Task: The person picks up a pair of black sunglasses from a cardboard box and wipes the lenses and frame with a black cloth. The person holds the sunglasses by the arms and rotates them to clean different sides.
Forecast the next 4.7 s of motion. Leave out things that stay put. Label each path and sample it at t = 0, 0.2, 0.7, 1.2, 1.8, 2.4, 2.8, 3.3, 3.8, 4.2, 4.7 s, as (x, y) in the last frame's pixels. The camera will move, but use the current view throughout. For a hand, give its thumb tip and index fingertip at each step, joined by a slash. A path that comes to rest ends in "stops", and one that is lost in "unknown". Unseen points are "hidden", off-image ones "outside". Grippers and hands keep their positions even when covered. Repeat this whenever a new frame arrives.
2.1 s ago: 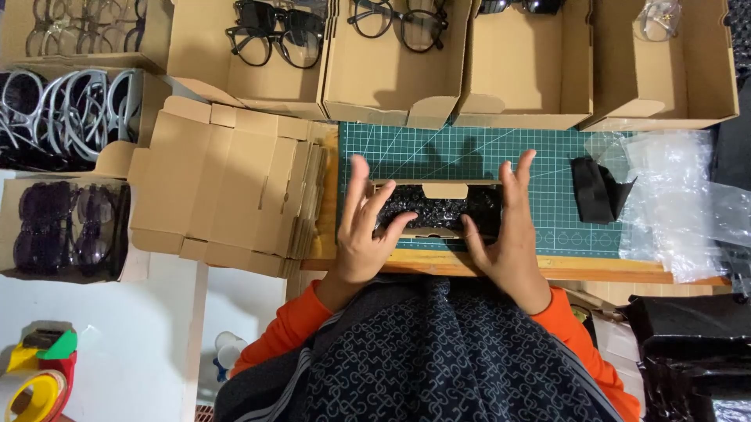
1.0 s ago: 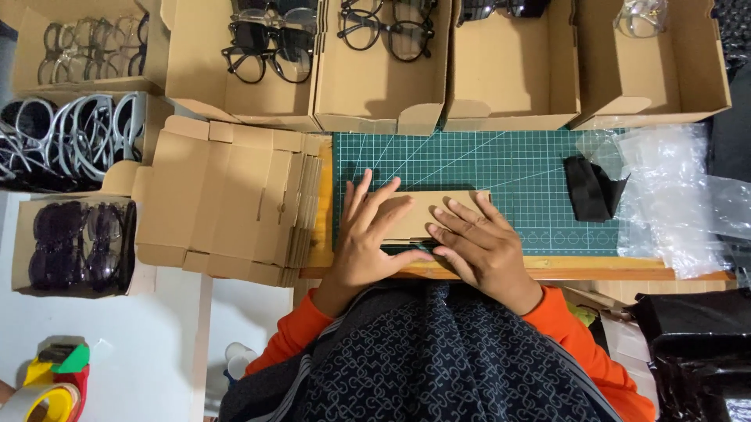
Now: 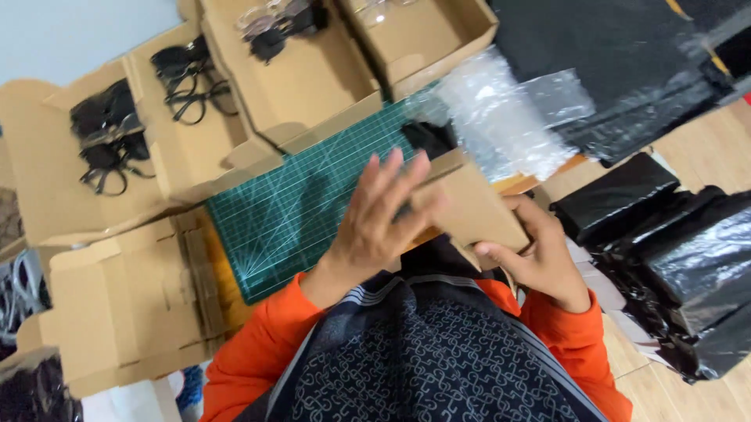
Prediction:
small cardboard box: (469, 211) (547, 189) (579, 199) (564, 198) (538, 199) (558, 211) (538, 247) (424, 243) (428, 229) hidden hidden
black plastic mailer bag: (604, 64) (604, 64) (604, 64) (604, 64) (587, 61) (584, 74) (421, 84) (307, 141) (326, 145) (376, 170) (376, 192)
left hand: (436, 215)/(449, 191) (497, 172)/(503, 137) (471, 132)/(480, 141) (572, 115)/(574, 95) (579, 92)/(577, 93) (614, 15)/outside (471, 164)/(519, 123) (325, 217)/(354, 189) (340, 232)/(363, 209) (387, 284)/(410, 265) (351, 270)/(330, 226)
right hand: (477, 249)/(488, 208) (544, 224)/(558, 201) (573, 232)/(593, 207) (561, 229)/(578, 205) (536, 231)/(557, 204) (557, 243)/(570, 218) (554, 288)/(535, 244) (436, 262)/(429, 245) (436, 234)/(443, 209) (409, 224)/(411, 219) (399, 221)/(387, 200)

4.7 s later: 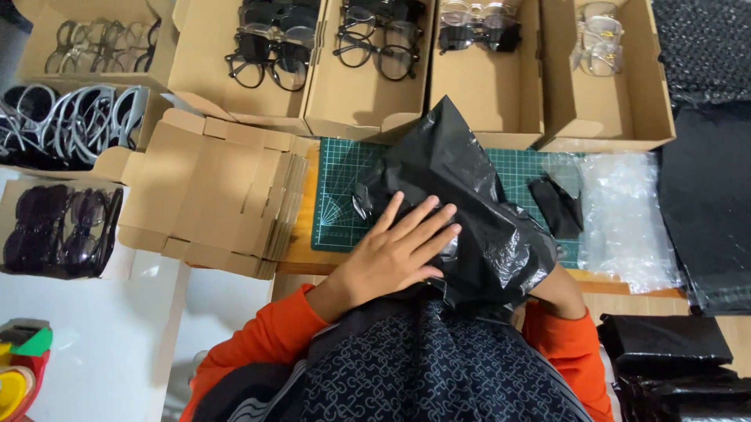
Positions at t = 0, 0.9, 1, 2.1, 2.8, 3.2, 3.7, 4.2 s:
black plastic mailer bag: (452, 211) (460, 213) (461, 211) (453, 213) (451, 202) (451, 201) (442, 214) (437, 216)
left hand: (446, 273)/(460, 226) (463, 252)/(481, 195) (435, 217)/(464, 189) (417, 225)/(412, 169) (427, 216)/(429, 171) (405, 275)/(421, 220) (404, 262)/(412, 223) (389, 207)/(380, 195)
right hand: (498, 254)/(495, 228) (504, 270)/(493, 240) (501, 259)/(493, 229) (523, 195)/(504, 200) (488, 252)/(509, 232) (450, 259)/(449, 229) (473, 259)/(469, 222) (487, 233)/(487, 234)

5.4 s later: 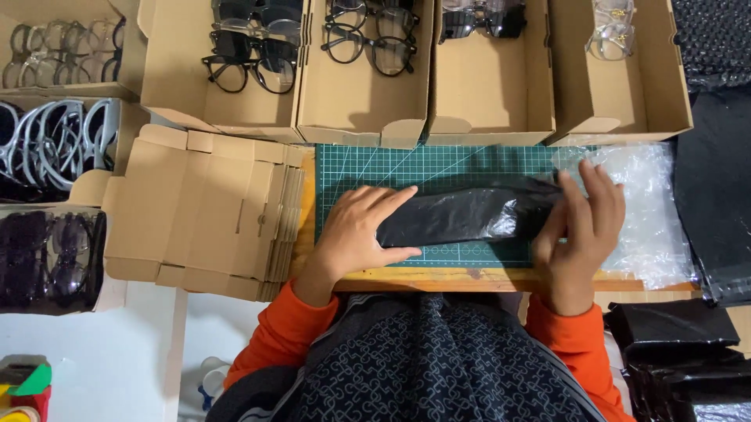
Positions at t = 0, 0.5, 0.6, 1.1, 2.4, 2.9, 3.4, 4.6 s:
black plastic mailer bag: (452, 216) (443, 225) (443, 226) (487, 218) outside outside hidden hidden
black sunglasses: (482, 22) (482, 22) (482, 22) (482, 22) (482, 22) (482, 22) (482, 22) (455, 17)
left hand: (418, 254)/(414, 190) (423, 260)/(426, 197) (430, 265)/(430, 199) (483, 261)/(459, 197) (512, 261)/(524, 235) (501, 256)/(523, 235) (475, 238)/(491, 216) (460, 202)/(461, 202)
right hand: (577, 203)/(560, 176) (501, 213)/(483, 185) (494, 217)/(497, 186) (509, 254)/(579, 189) outside outside outside (481, 12)/outside

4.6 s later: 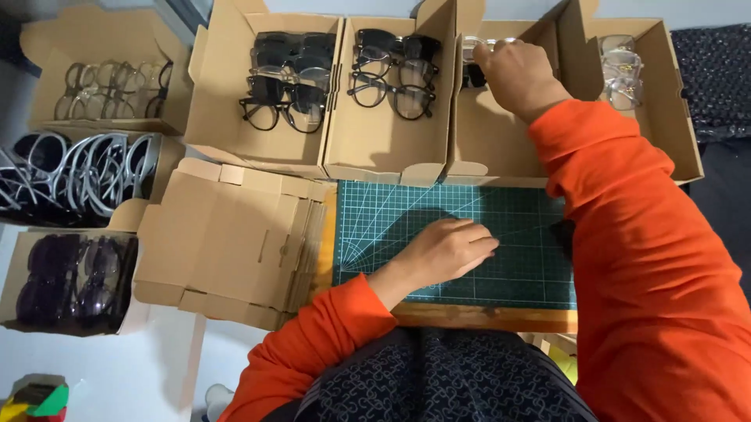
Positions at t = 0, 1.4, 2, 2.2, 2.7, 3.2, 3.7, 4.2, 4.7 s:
black sunglasses: (483, 75) (493, 201) (488, 203) (487, 197) (483, 188) (484, 186) (487, 218) (488, 225) (481, 251)
left hand: (489, 249)/(491, 249) (455, 191)/(462, 183) (449, 198)/(456, 196) (445, 199)/(453, 193) (431, 198)/(441, 189) (430, 203)/(439, 194) (425, 213)/(430, 207) (431, 210)/(436, 204) (412, 205)/(421, 207)
right hand: (508, 71)/(487, 56) (540, 225)/(545, 186) (535, 210)/(519, 195) (532, 196)/(523, 192) (525, 191)/(521, 183) (538, 195)/(533, 190) (572, 205)/(566, 200) (565, 205)/(562, 200) (548, 217)/(534, 223)

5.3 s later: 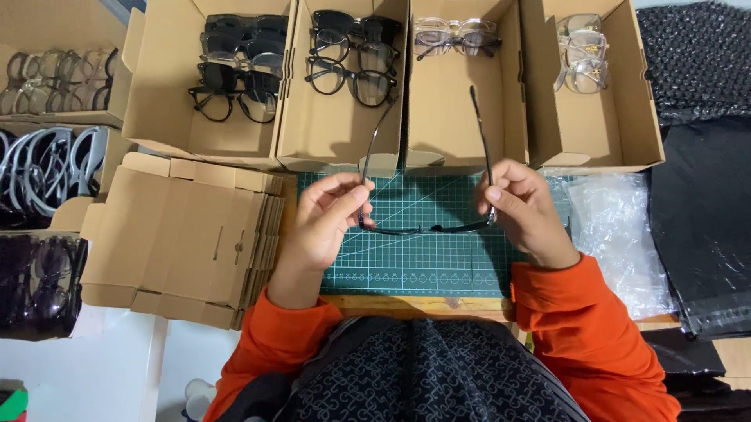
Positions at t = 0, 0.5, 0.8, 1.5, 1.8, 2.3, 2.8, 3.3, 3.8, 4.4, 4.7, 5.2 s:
black sunglasses: (426, 229) (425, 193) (433, 187) (423, 207) (417, 212) (408, 213) (407, 210) (416, 208) (427, 209) (436, 216) (435, 211) (429, 219)
black cleaning cloth: (556, 237) (556, 237) (556, 237) (532, 224) (510, 218) (481, 209) (477, 222) (438, 195) (451, 195) (466, 204) (477, 188) (458, 202)
left hand: (363, 191)/(370, 184) (374, 190)/(370, 175) (370, 196)/(368, 188) (364, 210)/(367, 206) (363, 214)/(362, 210) (355, 220)/(353, 218) (348, 230)/(351, 227) (372, 247)/(377, 245) (393, 253)/(402, 252) (404, 259)/(404, 254) (394, 256)/(402, 254) (393, 256)/(399, 254)
right hand: (484, 188)/(482, 195) (495, 185)/(499, 181) (583, 172)/(567, 160) (556, 221)/(562, 216) (541, 207)/(546, 218) (528, 202)/(513, 227) (514, 204)/(488, 203) (451, 203)/(477, 191) (449, 207)/(474, 155) (467, 207)/(487, 162) (470, 194)/(499, 150) (455, 206)/(478, 157)

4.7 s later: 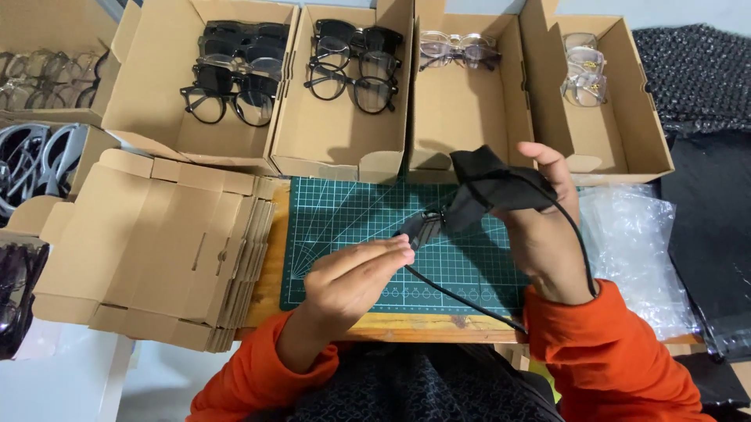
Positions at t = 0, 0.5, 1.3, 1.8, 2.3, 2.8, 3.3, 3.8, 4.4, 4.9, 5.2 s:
black sunglasses: (447, 212) (440, 221) (435, 220) (448, 220) (446, 221) (438, 226) (448, 213) (458, 212) (460, 215) (460, 209) (466, 205)
black cleaning cloth: (493, 188) (471, 204) (466, 201) (486, 189) (481, 193) (464, 208) (479, 198) (489, 199) (488, 200) (489, 196) (494, 193)
left hand: (403, 261)/(413, 257) (400, 261)/(408, 257) (406, 266)/(418, 266) (404, 269)/(415, 270) (403, 268)/(414, 269) (405, 269)/(408, 263) (419, 296)/(403, 258) (463, 411)/outside (458, 389)/outside (403, 384)/(400, 417) (449, 370)/(442, 331)
right hand: (483, 196)/(513, 150) (467, 210)/(490, 159) (463, 209)/(484, 162) (482, 194)/(506, 154) (471, 198)/(496, 153) (464, 206)/(476, 166) (477, 206)/(492, 185) (493, 198)/(505, 189) (491, 199)/(503, 186) (491, 196)/(502, 180) (496, 192)/(506, 179)

